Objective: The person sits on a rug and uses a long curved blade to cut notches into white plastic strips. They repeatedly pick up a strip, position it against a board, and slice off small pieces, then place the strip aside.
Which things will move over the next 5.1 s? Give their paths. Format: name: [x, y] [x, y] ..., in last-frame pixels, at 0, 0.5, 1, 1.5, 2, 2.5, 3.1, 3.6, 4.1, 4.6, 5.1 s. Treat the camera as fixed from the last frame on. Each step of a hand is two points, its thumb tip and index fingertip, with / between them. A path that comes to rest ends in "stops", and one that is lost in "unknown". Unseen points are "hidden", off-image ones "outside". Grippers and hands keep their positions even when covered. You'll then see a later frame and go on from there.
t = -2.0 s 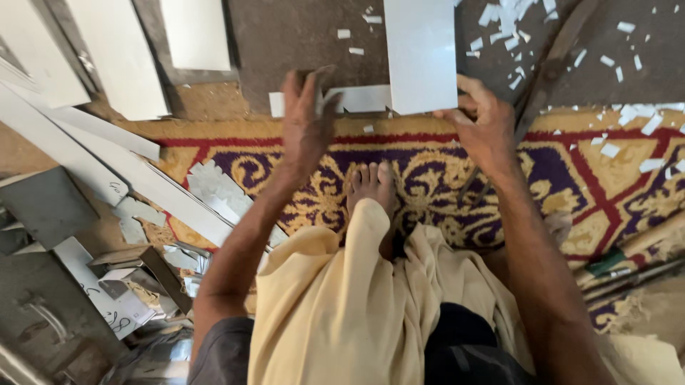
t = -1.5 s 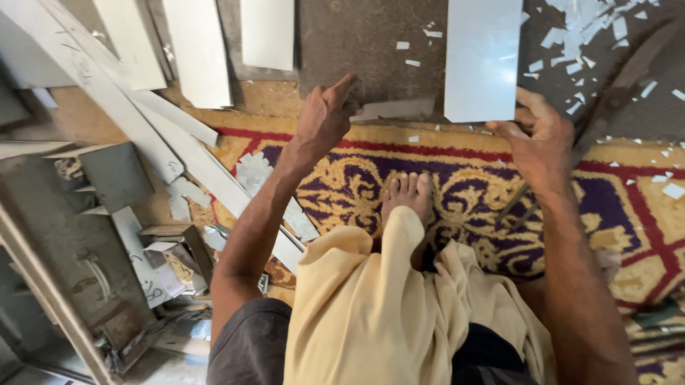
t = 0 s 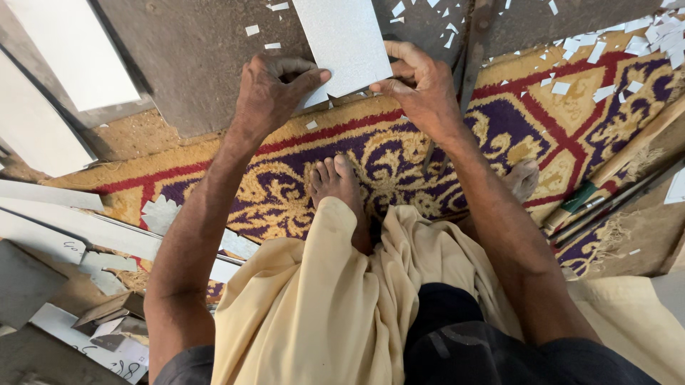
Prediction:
long white strip: [340, 37] [344, 42] [343, 36] outside outside [342, 2] [352, 10] [343, 15] [362, 18] [366, 16] [365, 12]
small notched white template strip: [317, 96] [319, 97] [319, 98] [316, 90] [315, 86] [313, 83] [318, 63] [313, 66] [330, 62] stops
large long-handled metal shears: [474, 48] [474, 48] [474, 48] [474, 48] [474, 48] [474, 48] [463, 56] [485, 69] [441, 108] [434, 85] [421, 76]
left hand: [322, 75]/[314, 76] [326, 75]/[316, 75] [328, 77]/[318, 73] [339, 69]/[325, 62] [336, 66]/[325, 52] [338, 58]/[324, 55] [338, 37]/[330, 26] [329, 42]/[315, 31] [349, 34]/[339, 21] [354, 34]/[343, 23] [356, 34]/[342, 21]
right hand: [370, 88]/[378, 47] [371, 88]/[379, 47] [377, 79]/[379, 48] [375, 87]/[380, 32] [376, 81]/[374, 40] [413, 94]/[445, 42] [435, 164]/[455, 158] [445, 170]/[454, 169] [459, 211]/[444, 185] [442, 189]/[427, 164] [438, 167]/[431, 179]

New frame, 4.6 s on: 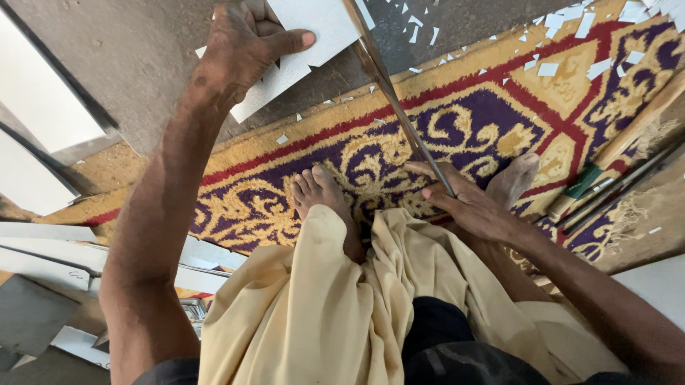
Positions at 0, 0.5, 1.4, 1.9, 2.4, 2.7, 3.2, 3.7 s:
long white strip: [319, 19] [319, 15] outside outside [256, 22] [298, 28] [305, 42] [308, 40]
small notched white template strip: [291, 73] [291, 71] [217, 124] stops
large long-handled metal shears: [391, 91] [381, 80] [382, 79] [377, 81] [315, 106] [303, 95] stops
left hand: [308, 40]/[296, 30] [311, 40]/[296, 27] [258, 33]/[247, 22] outside [242, 39]/[233, 19] [340, 180]/[330, 156] [343, 192]/[332, 161] [343, 187]/[333, 162]
right hand: [423, 193]/[410, 166] [419, 170]/[418, 179] [411, 175]/[413, 168] [410, 163]/[409, 157] [419, 156]/[423, 110] [414, 138]/[434, 91] [406, 132]/[423, 109] [410, 135]/[427, 103]

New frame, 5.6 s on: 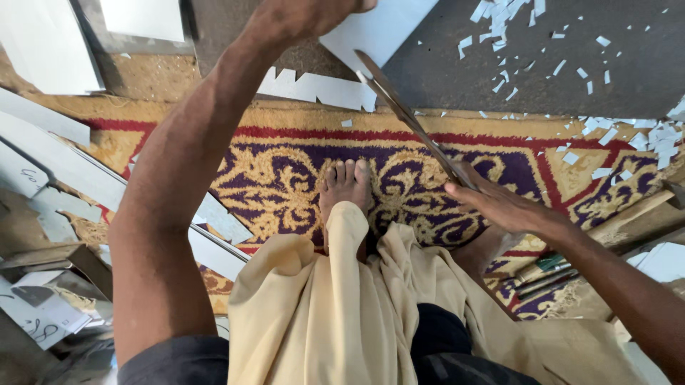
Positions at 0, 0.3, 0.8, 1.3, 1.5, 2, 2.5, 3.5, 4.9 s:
long white strip: [385, 24] [380, 45] [477, 26] outside outside outside [633, 9] [640, 19] outside
large long-handled metal shears: [409, 118] [460, 135] [485, 136] [493, 132] [497, 132] [556, 136] [573, 126] [562, 128] [500, 147]
left hand: outside/[365, 3] [347, 9]/[330, 20] [421, 42]/[419, 44] [458, 31]/[457, 29] [451, 39]/[447, 38] [550, 53]/[535, 65] [549, 73]/[496, 89] [557, 71]/[504, 92] outside
right hand: [450, 190]/[451, 168] [471, 204]/[465, 187] [456, 212]/[446, 193] [454, 200]/[449, 177] [459, 204]/[454, 180] [473, 211]/[488, 174] [484, 186]/[497, 159] [474, 187]/[469, 178] [479, 177]/[493, 165]

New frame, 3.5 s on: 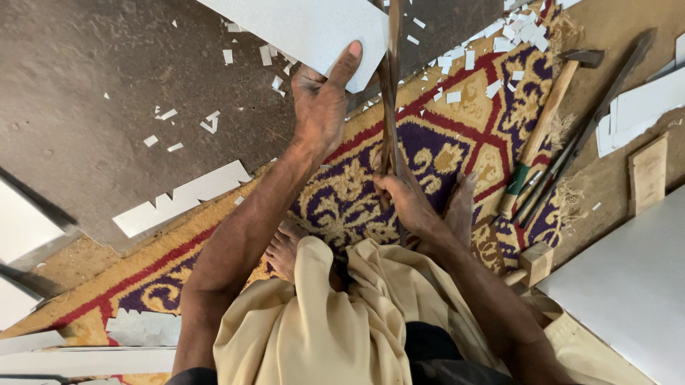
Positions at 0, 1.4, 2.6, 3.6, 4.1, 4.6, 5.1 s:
long white strip: [305, 24] outside hidden hidden hidden hidden hidden
large long-handled metal shears: [391, 96] [361, 143] [339, 160] stops
long white strip: [21, 222] [21, 222] outside outside [114, 94] [85, 83] [57, 89]
long white strip: hidden hidden hidden outside outside outside [18, 130]
left hand: [352, 55]/[332, 95] [144, 79]/[133, 66] [47, 189]/outside [52, 195]/[44, 167] [35, 175]/outside outside [126, 162]/[158, 167]
right hand: [378, 177]/[374, 169] [383, 162]/[391, 143] [330, 177]/[328, 159] [259, 140]/[264, 131] [213, 141]/[207, 117] [221, 133]/[203, 104] [205, 146]/[195, 106]

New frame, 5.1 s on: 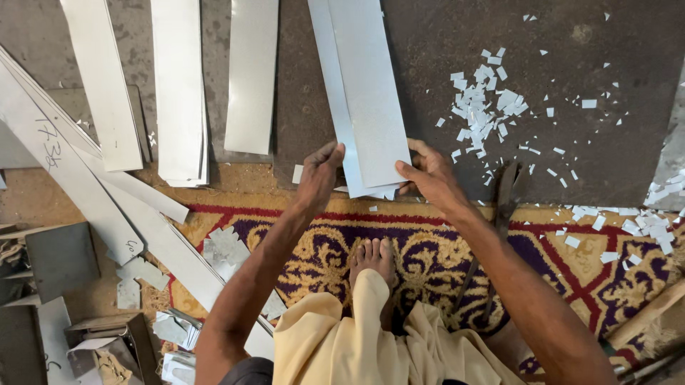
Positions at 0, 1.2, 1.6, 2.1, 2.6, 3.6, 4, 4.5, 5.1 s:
large long-handled metal shears: [501, 225] [501, 225] [501, 225] [501, 225] [501, 225] [501, 231] [497, 218] [484, 202] [496, 192]
long white strip: [367, 91] [332, 96] [340, 100] [351, 121] [372, 159] [414, 143] [432, 132] [441, 129] [449, 129]
long white strip: [334, 96] [330, 98] [338, 102] [349, 124] [372, 161] [419, 144] [437, 133] [449, 129] [456, 130]
left hand: [343, 145]/[349, 160] [379, 150]/[311, 126] [369, 149]/[321, 126] [361, 149]/[340, 134] [384, 186]/[385, 184] [431, 167]/[433, 173] [451, 158]/[444, 164] [458, 158]/[462, 161] [466, 152]/[473, 154]
right hand: [396, 165]/[401, 142] [376, 202]/[379, 166] [382, 198]/[384, 170] [396, 193]/[393, 170] [402, 194]/[403, 169] [471, 291]/[480, 297] [470, 283]/[473, 262] [435, 268]/[432, 246] [459, 262]/[460, 233]

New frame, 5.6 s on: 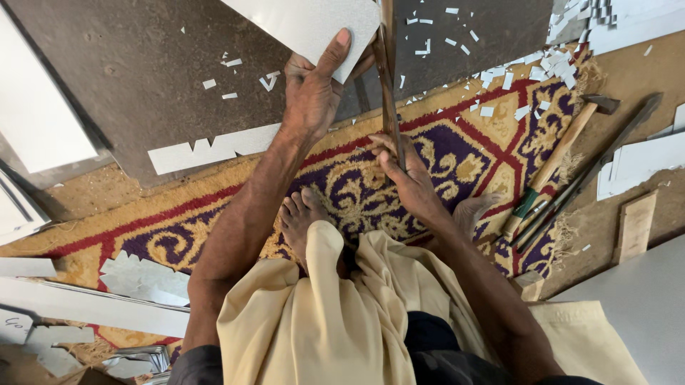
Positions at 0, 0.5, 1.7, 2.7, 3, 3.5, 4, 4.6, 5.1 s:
small notched white template strip: [214, 149] [214, 149] [214, 149] [214, 149] [214, 149] [193, 123] [270, 154] stops
large long-handled metal shears: [387, 80] [390, 65] [367, 97] stops
long white strip: [312, 26] [310, 15] [216, 13] [276, 104] [281, 107] [287, 103] [288, 107] [291, 110] [287, 104]
long white strip: [310, 28] [307, 17] [214, 17] [274, 106] [280, 109] [286, 105] [287, 109] [289, 112] [285, 106]
left hand: [343, 46]/[353, 47] [345, 42]/[327, 70] [261, 80]/[243, 64] [254, 96]/[216, 69] [228, 144]/[207, 126] [173, 146]/[173, 132] [277, 136]/[268, 133] [280, 137]/[268, 135] [286, 133]/[273, 124]
right hand: [382, 154]/[375, 137] [386, 146]/[385, 170] [310, 115]/[298, 112] [314, 134]/[311, 106] [320, 126]/[314, 105] [327, 123]/[321, 98] [324, 128]/[320, 104] [321, 126]/[320, 104] [328, 131]/[330, 105]

